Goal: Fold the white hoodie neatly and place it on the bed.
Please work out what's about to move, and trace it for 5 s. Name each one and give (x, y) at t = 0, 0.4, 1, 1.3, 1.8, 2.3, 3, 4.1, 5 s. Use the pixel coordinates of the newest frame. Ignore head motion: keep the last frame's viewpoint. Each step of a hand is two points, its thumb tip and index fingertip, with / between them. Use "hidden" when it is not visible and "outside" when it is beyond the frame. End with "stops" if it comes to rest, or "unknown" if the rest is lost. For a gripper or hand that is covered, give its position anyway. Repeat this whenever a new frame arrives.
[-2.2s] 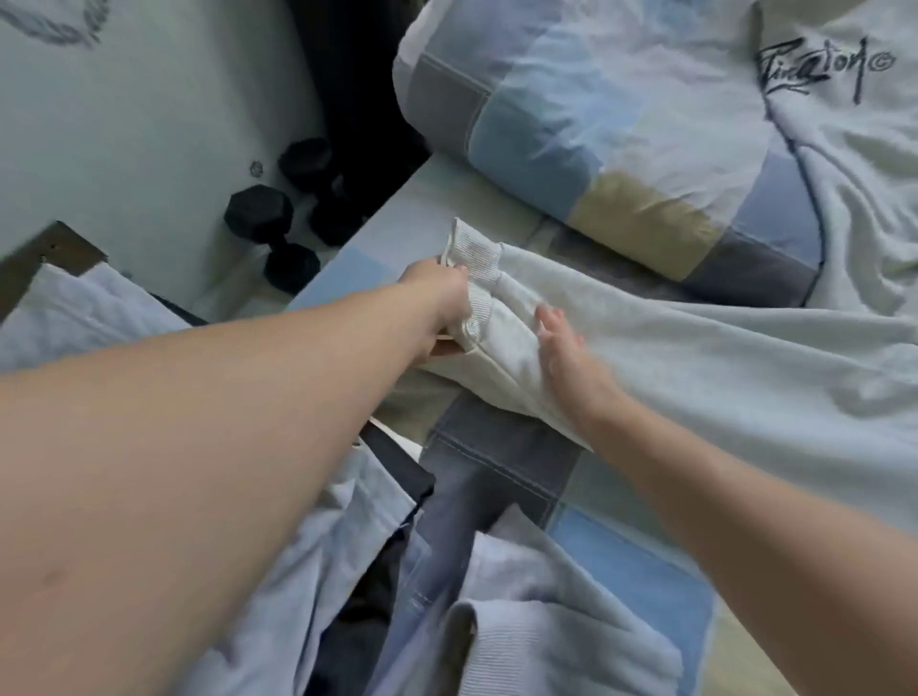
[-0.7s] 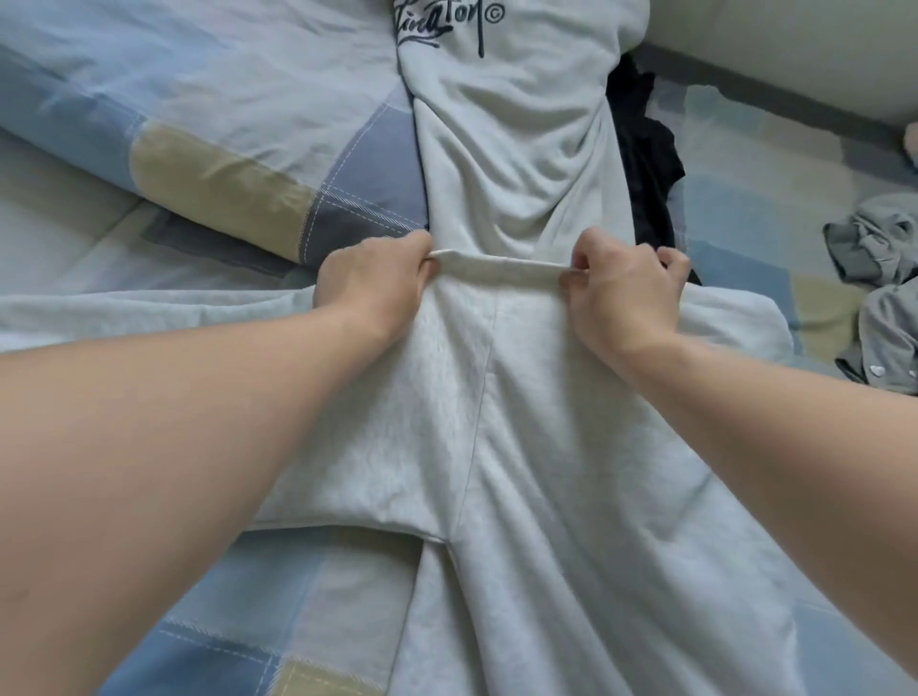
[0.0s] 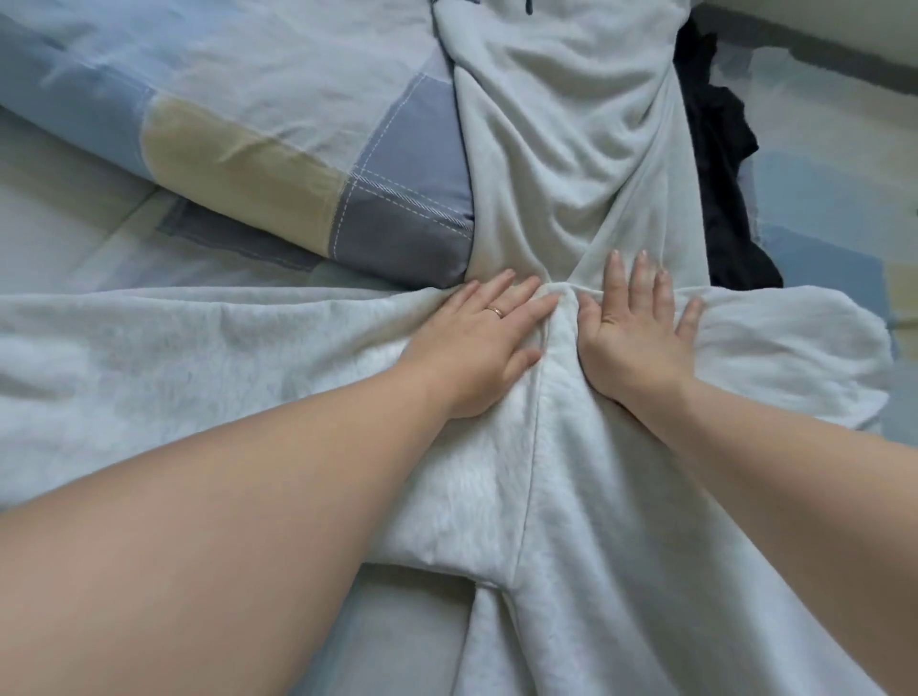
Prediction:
white hoodie: (617, 502) (645, 447) (518, 389) (477, 417) (650, 553) (650, 553) outside (638, 694) outside
left hand: (537, 345)/(553, 287) (215, 348)/(179, 330) (54, 326)/outside outside (53, 664)/(100, 585) outside unknown
right hand: (590, 297)/(619, 256) (360, 341)/(423, 283) (196, 354)/(261, 300) outside/(63, 317) outside/(418, 612) outside outside outside outside

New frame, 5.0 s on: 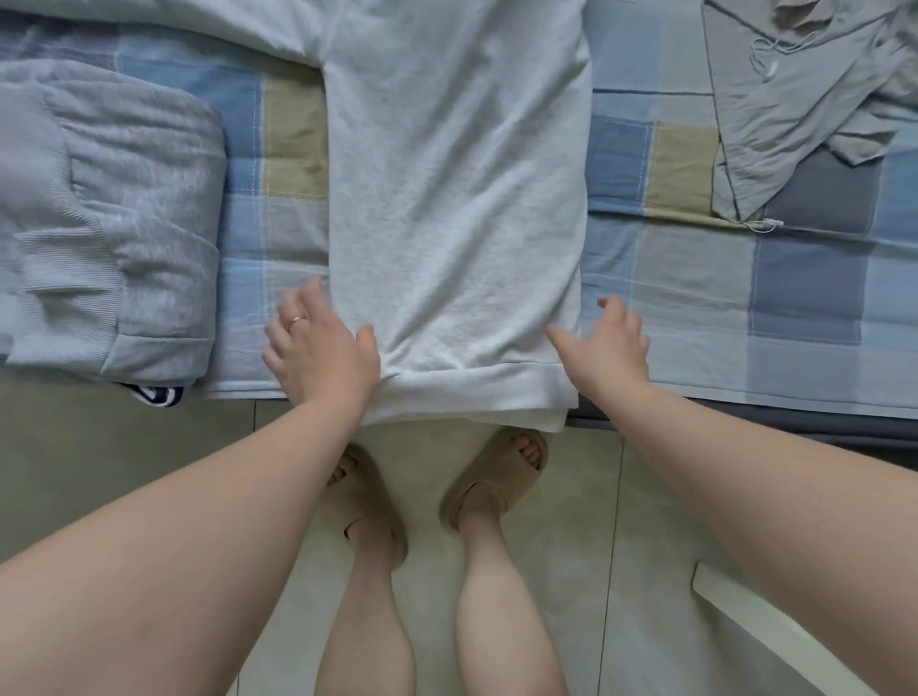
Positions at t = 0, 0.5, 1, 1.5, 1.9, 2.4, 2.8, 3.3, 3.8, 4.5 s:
white hoodie: (456, 129) (460, 133) (462, 61) (462, 61) outside (465, 4) (464, 139) (492, 184) (474, 191) (484, 193)
left hand: (366, 325)/(318, 284) (449, 261)/(441, 210) (347, 120)/(347, 118) outside outside outside outside outside outside outside
right hand: (551, 329)/(593, 305) (488, 261)/(495, 212) (446, 129)/(439, 103) outside outside outside outside outside outside outside

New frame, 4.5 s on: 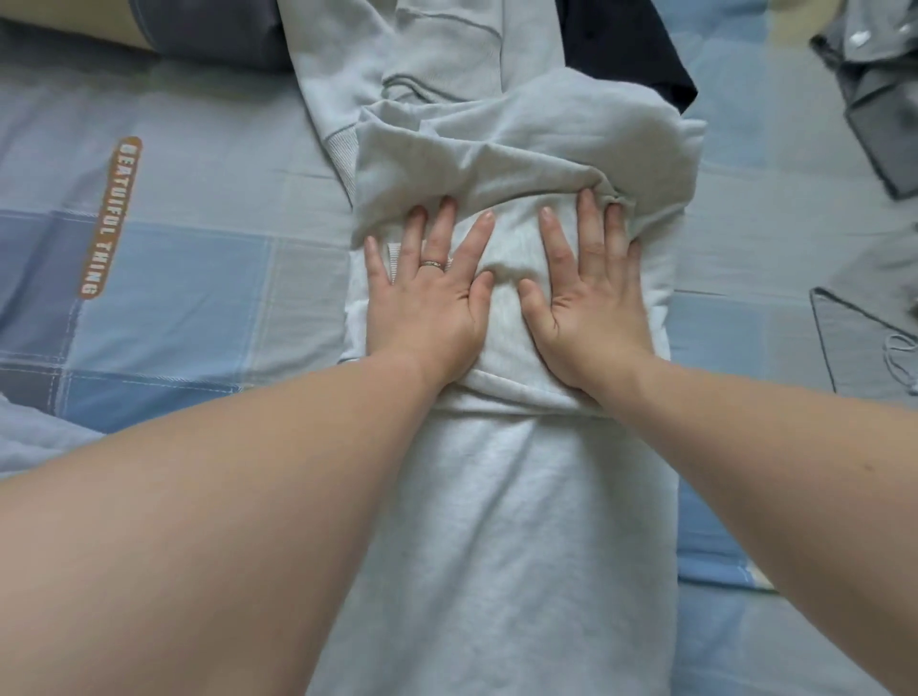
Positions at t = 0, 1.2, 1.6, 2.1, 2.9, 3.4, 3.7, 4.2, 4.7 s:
white hoodie: (516, 416) (489, 490) (499, 578) outside outside (514, 570) (529, 601) (510, 492) hidden
left hand: (486, 270)/(483, 210) outside outside unknown
right hand: (522, 277)/(550, 208) outside outside unknown

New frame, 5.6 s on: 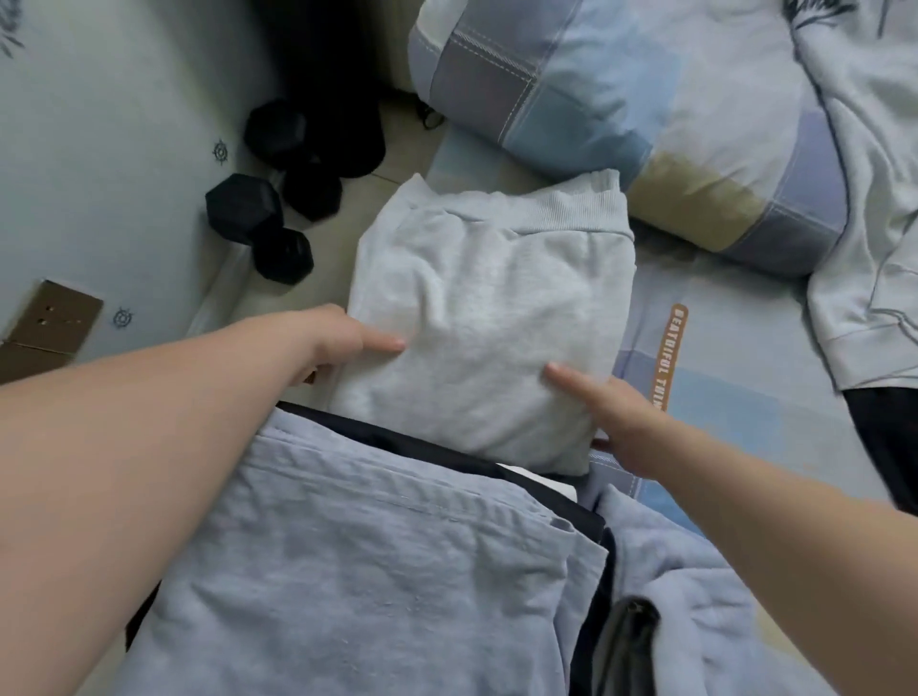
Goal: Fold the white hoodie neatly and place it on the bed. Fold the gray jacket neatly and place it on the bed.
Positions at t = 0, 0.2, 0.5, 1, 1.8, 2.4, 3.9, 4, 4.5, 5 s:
white hoodie: (488, 323) (493, 324) (497, 300) stops
left hand: (422, 343)/(378, 346) (401, 367)/(364, 350) (452, 297)/(434, 205) (482, 317)/(484, 269) (767, 385)/(695, 285) unknown
right hand: (541, 365)/(544, 373) (549, 396)/(557, 400) (559, 351)/(620, 283) (490, 366)/(510, 310) (910, 450)/(886, 307) unknown

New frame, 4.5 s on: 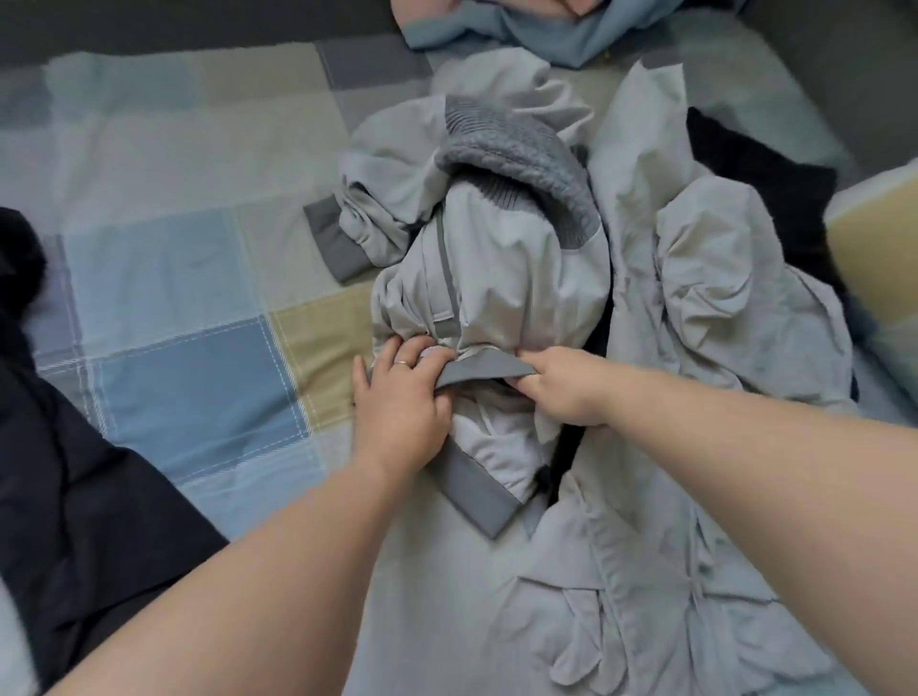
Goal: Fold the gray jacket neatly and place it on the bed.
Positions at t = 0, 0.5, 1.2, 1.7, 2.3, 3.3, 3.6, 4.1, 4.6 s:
gray jacket with dark trim: (488, 273) (560, 343) hidden hidden hidden hidden hidden hidden hidden
left hand: (441, 393)/(455, 356) (490, 593)/(460, 603) unknown
right hand: (513, 374)/(503, 371) (670, 553)/(643, 594) unknown

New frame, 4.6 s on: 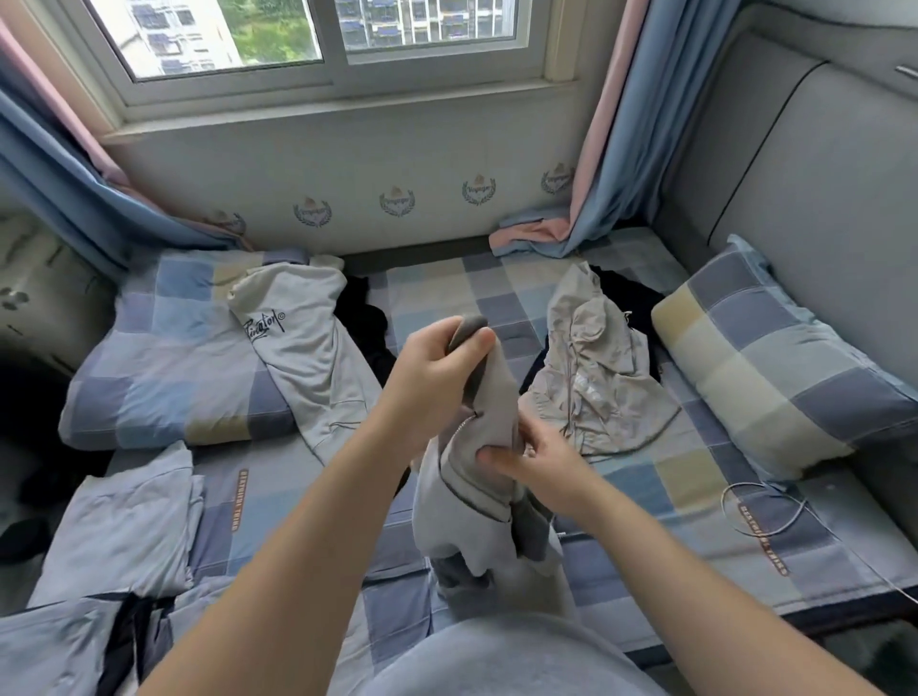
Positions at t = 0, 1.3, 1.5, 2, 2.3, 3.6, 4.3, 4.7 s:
gray jacket with dark trim: (480, 481) (438, 495) (457, 500) (551, 446) (495, 444) (507, 483) (479, 518) (488, 488)
left hand: (489, 329)/(484, 355) (442, 353)/(439, 358) (405, 352)/(372, 346) (474, 408)/(456, 425) (434, 320)/(440, 340) (468, 366)/(468, 397) (391, 508)/(403, 517) (414, 384)/(432, 397)
right hand: (479, 452)/(476, 415) (502, 464)/(496, 442) (535, 409)/(530, 404) (629, 329)/(603, 328) (602, 374)/(644, 332) (589, 372)/(618, 328) (526, 371)/(502, 384) (543, 414)/(566, 380)

